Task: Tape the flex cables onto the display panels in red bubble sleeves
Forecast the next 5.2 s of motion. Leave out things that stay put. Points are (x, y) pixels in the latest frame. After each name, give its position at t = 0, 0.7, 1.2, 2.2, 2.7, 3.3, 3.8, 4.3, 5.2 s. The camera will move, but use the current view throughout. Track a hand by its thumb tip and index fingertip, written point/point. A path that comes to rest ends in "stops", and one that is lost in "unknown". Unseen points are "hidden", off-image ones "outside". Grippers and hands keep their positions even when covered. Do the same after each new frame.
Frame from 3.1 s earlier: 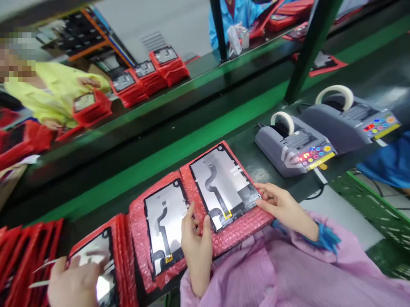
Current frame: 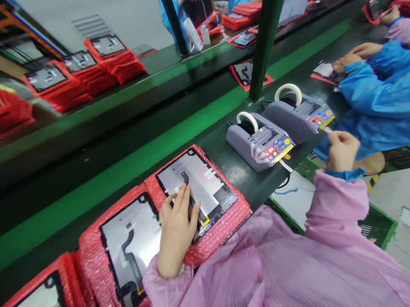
display panel on red bubble sleeve: (195, 189) (195, 189) (195, 189) (200, 187) (159, 202) (130, 239) stops
display panel on red bubble sleeve: (247, 74) (247, 74) (247, 74) (247, 74) (247, 74) (247, 74) (247, 74) (235, 101) (196, 188)
short piece of white tape: (327, 130) (178, 176) (179, 174) (178, 178) hidden hidden hidden hidden hidden
left hand: (197, 203)/(191, 185) (198, 198)/(188, 183) (198, 198)/(188, 183) (163, 213)/(167, 211) unknown
right hand: (330, 128)/(328, 137) (185, 172)/(188, 176) (187, 171)/(189, 176) (211, 170)/(215, 174) (166, 201)/(173, 186) (192, 177)/(194, 179) (239, 176)/(235, 180) (238, 174)/(236, 180) (222, 187)/(219, 178)

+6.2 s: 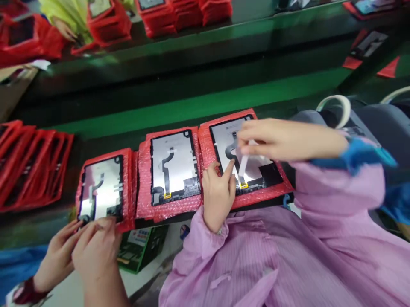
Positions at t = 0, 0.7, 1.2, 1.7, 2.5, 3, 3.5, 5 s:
strip of white tape: (243, 165) (226, 155) (229, 156) (228, 157) hidden hidden hidden (231, 150)
short piece of white tape: hidden hidden hidden hidden outside outside hidden (236, 137)
left hand: (231, 176)/(234, 161) (231, 176)/(234, 160) (231, 177)/(234, 160) (232, 177)/(235, 161) (241, 163)/(237, 148) (243, 162)/(238, 148) (240, 162)/(238, 146) (214, 156)/(211, 148)
right hand: (245, 153)/(252, 157) (225, 149)/(228, 146) (219, 146)/(228, 142) (225, 150)/(227, 146) outside outside unknown

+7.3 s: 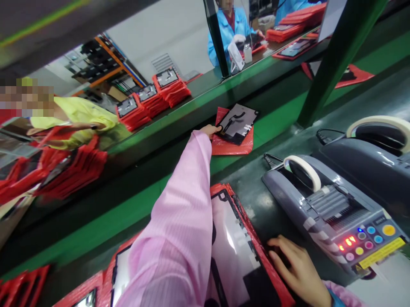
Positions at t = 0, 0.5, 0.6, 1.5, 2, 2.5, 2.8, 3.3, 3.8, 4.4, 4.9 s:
display panel on red bubble sleeve: (232, 141) (209, 177) (184, 271) (210, 262) (215, 267) (216, 257) stops
strip of white tape: (382, 277) (382, 277) (382, 277) (382, 277) (382, 277) (381, 272) outside (197, 269) (192, 275) (202, 260) (201, 263)
right hand: (272, 252)/(268, 248) (278, 249)/(269, 231) (286, 257)/(273, 222) (248, 264)/(254, 273) (257, 294)/(266, 290) outside unknown

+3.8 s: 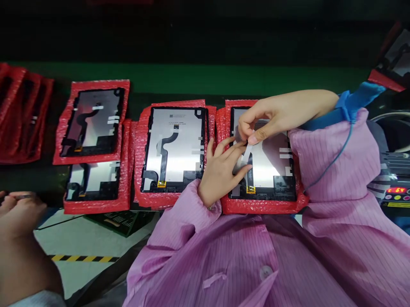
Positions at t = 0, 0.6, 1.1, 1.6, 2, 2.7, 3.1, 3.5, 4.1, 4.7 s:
short piece of white tape: hidden hidden hidden hidden hidden hidden hidden hidden outside (276, 129)
left hand: (253, 165)/(249, 148) (253, 160)/(233, 131) (252, 159)/(233, 133) (251, 160)/(232, 131) (249, 166)/(248, 159) (255, 169)/(264, 154) (251, 167)/(273, 150) (252, 165)/(273, 149) (254, 167)/(271, 150) (256, 163)/(265, 145)
right hand: (237, 140)/(252, 137) (239, 146)/(251, 142) (232, 134)/(250, 138) (241, 146)/(244, 140) (228, 140)/(247, 130) (381, 239)/(371, 238) (403, 227)/(391, 219) (403, 226)/(392, 218) outside (282, 127)/(285, 137)

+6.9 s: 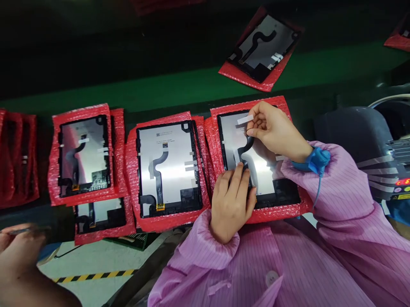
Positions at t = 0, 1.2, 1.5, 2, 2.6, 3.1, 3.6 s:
short piece of white tape: (244, 120) (248, 123) (243, 126) (246, 123) (257, 126) (249, 135) (249, 135)
left hand: (253, 187)/(249, 172) (255, 184)/(248, 166) (258, 185)/(249, 164) (262, 187)/(245, 160) (248, 157)/(248, 139) (248, 156)/(248, 138) (248, 157)/(246, 143)
right hand: (244, 134)/(249, 121) (249, 141)/(255, 126) (247, 138)/(249, 126) (249, 136)/(251, 126) (263, 124)/(262, 128) (255, 132)/(253, 139) (250, 134)/(252, 139)

